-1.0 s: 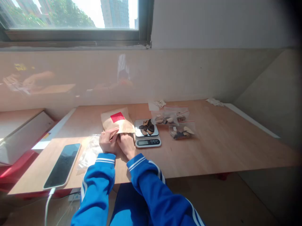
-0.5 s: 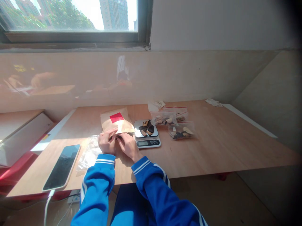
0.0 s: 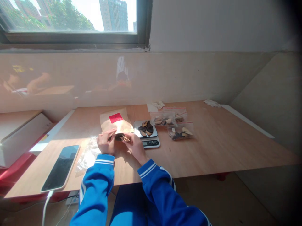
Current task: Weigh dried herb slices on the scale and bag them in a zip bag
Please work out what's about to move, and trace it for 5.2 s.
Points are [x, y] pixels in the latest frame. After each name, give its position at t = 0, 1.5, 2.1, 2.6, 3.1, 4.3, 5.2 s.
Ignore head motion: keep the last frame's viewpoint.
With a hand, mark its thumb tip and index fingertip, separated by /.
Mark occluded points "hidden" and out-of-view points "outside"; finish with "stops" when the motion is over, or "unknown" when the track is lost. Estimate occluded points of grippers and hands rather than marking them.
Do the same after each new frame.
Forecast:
dark dried herb slice: [120, 137] [145, 133] [139, 134] [138, 135] hidden hidden hidden
left hand: [115, 133]/[114, 130] [109, 137]/[112, 131] stops
right hand: [125, 140]/[124, 135] [150, 135]/[147, 133] [143, 137]/[142, 134] [143, 137]/[142, 133] [159, 133]/[159, 130] [165, 141]/[166, 134] [144, 137]/[139, 136]

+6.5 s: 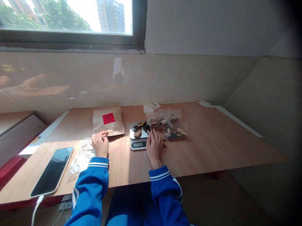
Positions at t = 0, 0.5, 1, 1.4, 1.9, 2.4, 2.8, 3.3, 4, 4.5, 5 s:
round tan herb slice with dark rim: [148, 130] [156, 133] stops
right hand: [150, 137]/[147, 131] [160, 142]/[159, 134] [162, 141]/[158, 137] [161, 138]/[159, 133] [160, 136]/[160, 133] [161, 138]/[160, 134] [161, 138]/[159, 135] [147, 124]/[146, 126] [166, 136]/[164, 134] [164, 136]/[167, 132] [149, 131]/[146, 127]

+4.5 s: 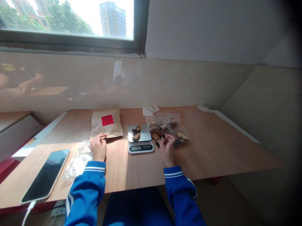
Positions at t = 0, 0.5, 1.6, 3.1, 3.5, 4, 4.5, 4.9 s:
clear zip bag with red seal: [78, 161] [78, 161] [84, 161] [108, 160] stops
small curved black herb slice: hidden hidden hidden hidden [157, 144] [156, 139] [147, 138] [146, 138]
left hand: [102, 140]/[106, 136] [102, 141]/[107, 136] [95, 162]/[93, 156] [126, 160]/[125, 150] [124, 158]/[124, 148] stops
right hand: [163, 140]/[166, 135] [148, 135]/[145, 130] [159, 135]/[158, 130] [157, 138]/[153, 141] [158, 146]/[156, 142] [159, 142]/[156, 138] [155, 141]/[151, 137] [154, 145]/[148, 146]

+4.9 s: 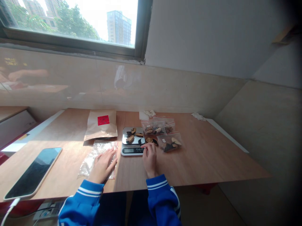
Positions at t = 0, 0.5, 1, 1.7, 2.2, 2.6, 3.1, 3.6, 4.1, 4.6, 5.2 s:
clear zip bag with red seal: [99, 160] [101, 159] [102, 159] [102, 160] [103, 159] [103, 159] [103, 159] [102, 159] [103, 141] [109, 137] [110, 138]
small curved black herb slice: [140, 141] [140, 141] [140, 141] [139, 138] [152, 146] [152, 147] hidden hidden hidden hidden hidden
long dark herb slice: hidden [155, 142] [155, 142] [155, 142] [155, 142] [154, 142] [139, 135] stops
left hand: [116, 159]/[117, 151] [110, 160]/[111, 147] [98, 163]/[104, 153] [95, 159]/[102, 152] [97, 158]/[103, 152] [97, 158]/[103, 151] [97, 157]/[103, 152] [96, 157]/[102, 152] [86, 146]/[94, 134] [103, 139]/[104, 133] [105, 139]/[105, 133]
right hand: [147, 149]/[142, 149] [119, 166]/[117, 164] [120, 161]/[118, 160] [141, 141]/[137, 134] [157, 146]/[152, 142] [157, 144]/[152, 141] [143, 137]/[139, 134] [152, 142]/[148, 139] [153, 143]/[149, 141] [153, 143]/[149, 141] [149, 144]/[150, 141]

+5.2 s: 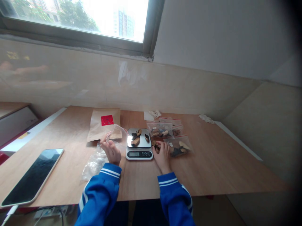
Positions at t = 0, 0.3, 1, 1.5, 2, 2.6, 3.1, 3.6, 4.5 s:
small tan herb fragment: hidden hidden hidden hidden [157, 146] [145, 145] stops
right hand: [155, 146]/[156, 143] [158, 147]/[158, 143] [164, 147]/[161, 146] [160, 149]/[160, 148] [159, 145]/[160, 147] [146, 147]/[144, 146] [158, 145]/[154, 143] [158, 146]/[155, 146] [154, 149]/[154, 148]

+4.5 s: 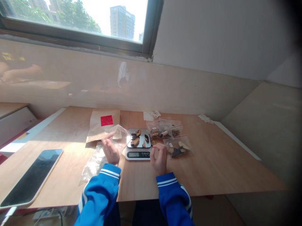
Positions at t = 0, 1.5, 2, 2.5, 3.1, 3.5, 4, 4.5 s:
left hand: [108, 140]/[113, 134] [107, 140]/[113, 135] [110, 140]/[115, 134] [109, 140]/[114, 136] [111, 140]/[116, 134] stops
right hand: [154, 150]/[154, 148] [147, 149]/[147, 147] [143, 146]/[142, 144] [141, 146]/[139, 139] [142, 143]/[143, 139] [138, 145]/[136, 138] [146, 142]/[145, 140] [141, 145]/[136, 138]

